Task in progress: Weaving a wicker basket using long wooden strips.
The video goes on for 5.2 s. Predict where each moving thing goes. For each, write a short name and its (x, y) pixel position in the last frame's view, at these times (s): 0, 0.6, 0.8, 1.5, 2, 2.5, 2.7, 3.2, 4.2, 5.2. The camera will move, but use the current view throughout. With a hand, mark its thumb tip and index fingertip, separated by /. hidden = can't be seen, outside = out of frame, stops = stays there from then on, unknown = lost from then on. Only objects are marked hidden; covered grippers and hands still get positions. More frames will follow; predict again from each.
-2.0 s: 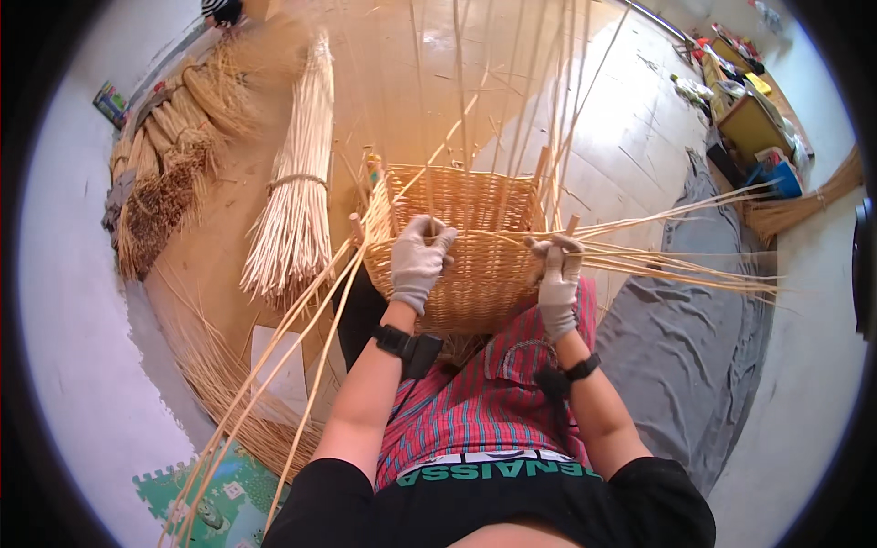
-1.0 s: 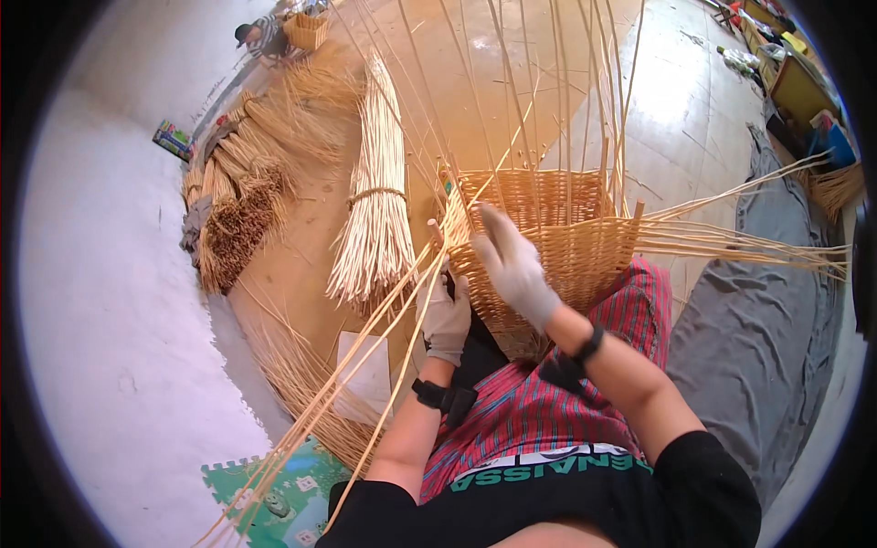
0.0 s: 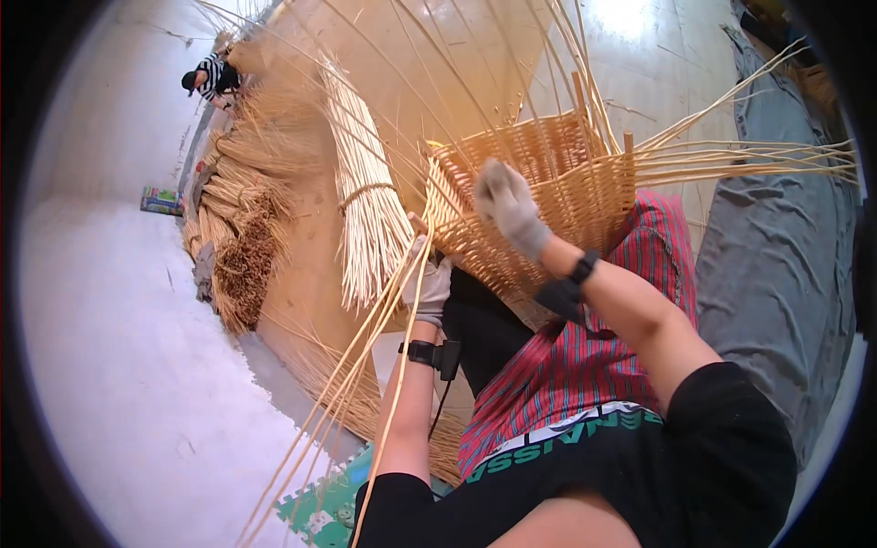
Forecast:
woven wicker basket: (537, 205) (536, 209) (535, 207) (537, 205) (531, 208) (536, 201) (528, 206) (533, 200) (514, 219) (521, 215)
long wicker strip: (459, 82) hidden hidden hidden (654, 111) (703, 100) hidden hidden hidden hidden
long wicker strip: (397, 384) (397, 384) (397, 384) (397, 384) (397, 384) (397, 384) (397, 384) (397, 384) (397, 425) (408, 413)
left hand: (459, 256)/(430, 232) (487, 204)/(476, 210) (492, 197)/(482, 205) (542, 176)/(532, 179) (593, 191)/(602, 154) (607, 178)/(619, 141) (605, 181)/(615, 140) (577, 145)/(567, 118) (438, 258)/(430, 229) (453, 225)/(431, 218)
right hand: (490, 168)/(478, 193) (492, 152)/(478, 130) (545, 135)/(541, 108) (591, 117)/(591, 90) (665, 76)/(660, 69) (694, 110)/(683, 105) (648, 183)/(646, 155) (611, 153)/(627, 148) (448, 343)/(453, 329) (586, 193)/(584, 179)

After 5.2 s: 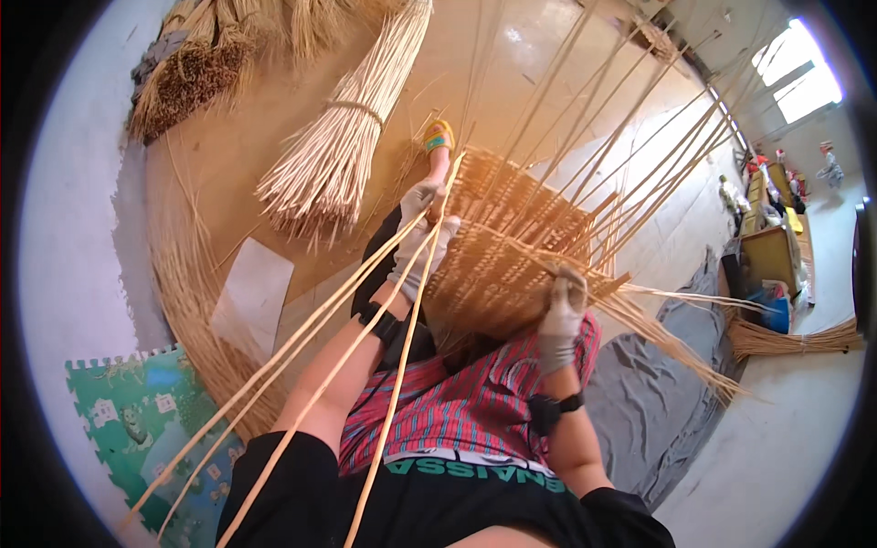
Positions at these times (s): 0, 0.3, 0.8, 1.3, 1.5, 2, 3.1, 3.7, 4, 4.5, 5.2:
woven wicker basket: (510, 253) (521, 252) (510, 244) (521, 248) (498, 239) (488, 216) (495, 142) (474, 202) (482, 211) (505, 234) (555, 236)
small tape measure: hidden hidden hidden hidden hidden hidden hidden hidden hidden (516, 453) (526, 301)
left hand: (455, 215)/(441, 192) (533, 238)/(532, 233) (541, 237)/(522, 236) (454, 260)/(430, 241) (422, 240)/(400, 220) (432, 223)/(411, 206) (397, 230)/(393, 209) (402, 256)/(395, 222) (410, 259)/(401, 231) (426, 270)/(420, 243) (520, 310)/(517, 300)
right hand: (563, 277)/(568, 266) (595, 286)/(594, 283) (617, 238)/(633, 216) (583, 329)/(597, 312) (569, 275)/(569, 274) (609, 310)/(594, 304) (397, 468)/(390, 470) (407, 476)/(404, 474) (421, 481)/(417, 478) (511, 451)/(510, 449) (522, 303)/(521, 285)

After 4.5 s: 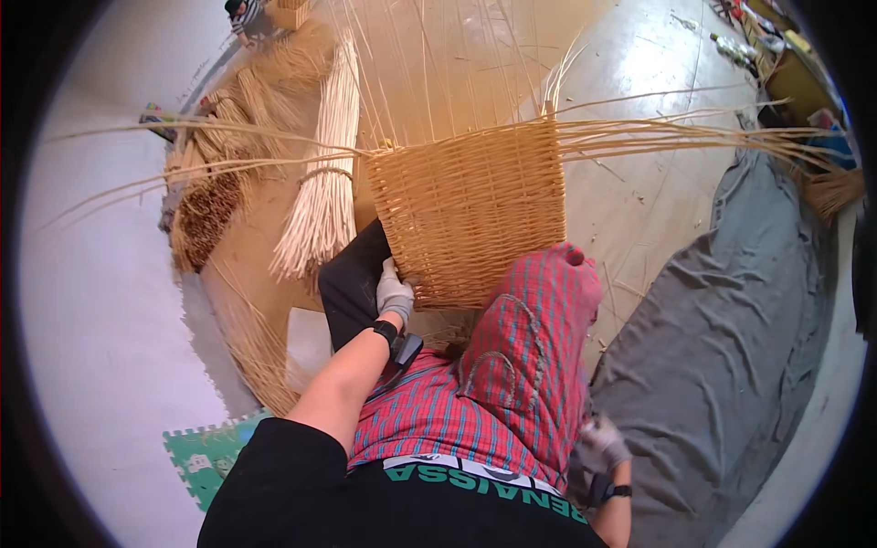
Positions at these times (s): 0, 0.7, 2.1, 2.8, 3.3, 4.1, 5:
woven wicker basket: (470, 212) (457, 195) (490, 195) (492, 194) (493, 192) (488, 224) (466, 241)
small tape measure: (589, 430) (475, 270) (501, 328) (499, 326) (500, 328) hidden (549, 418)
left hand: (411, 279)/(396, 257) (457, 281)/(453, 273) (438, 237)/(414, 215) (439, 235)/(417, 214) (439, 235)/(416, 213) (434, 278)/(409, 249) (497, 234)/(497, 187)
right hand: (582, 429)/(583, 427) (450, 275)/(455, 257) (484, 299)/(489, 311) (482, 298)/(485, 311) (482, 299)/(488, 314) (569, 212)/(585, 207) (551, 300)/(559, 274)

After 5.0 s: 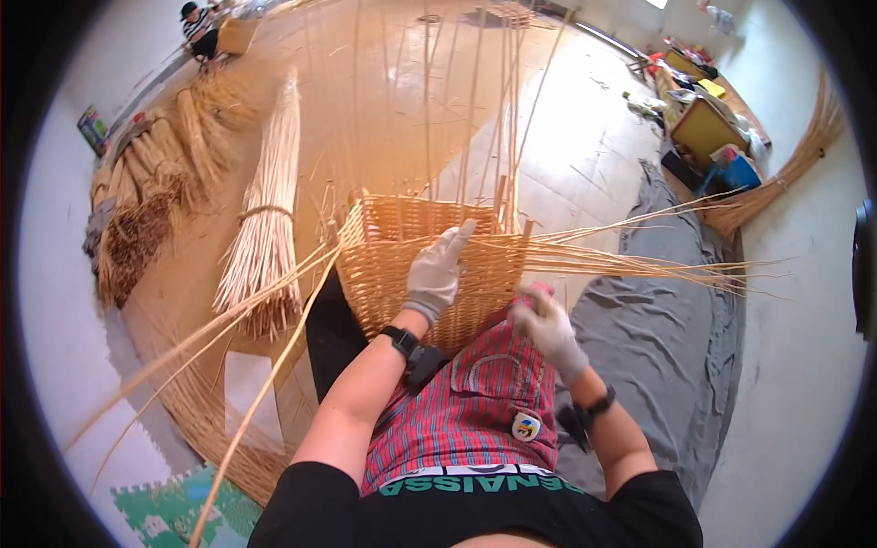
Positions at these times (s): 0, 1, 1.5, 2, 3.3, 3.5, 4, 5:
long wicker strip: (267, 384) (318, 397) (410, 202) (398, 113) hidden hidden hidden hidden
long wicker strip: hidden hidden hidden hidden hidden (208, 383) (279, 336) (360, 127)
left hand: (466, 263)/(474, 221) (353, 255)/(335, 248) (358, 286)/(358, 279) (399, 229)/(402, 226) (448, 260)/(444, 244) (339, 250)/(336, 253) (305, 276)/(310, 269) (360, 236)/(350, 235)
right hand: (517, 312)/(519, 293) (393, 310)/(382, 300) (411, 226)/(410, 210) (412, 161)/(408, 133) (545, 234)/(549, 217) (373, 312)/(360, 297) (302, 338)/(284, 315) (358, 161)/(364, 126)

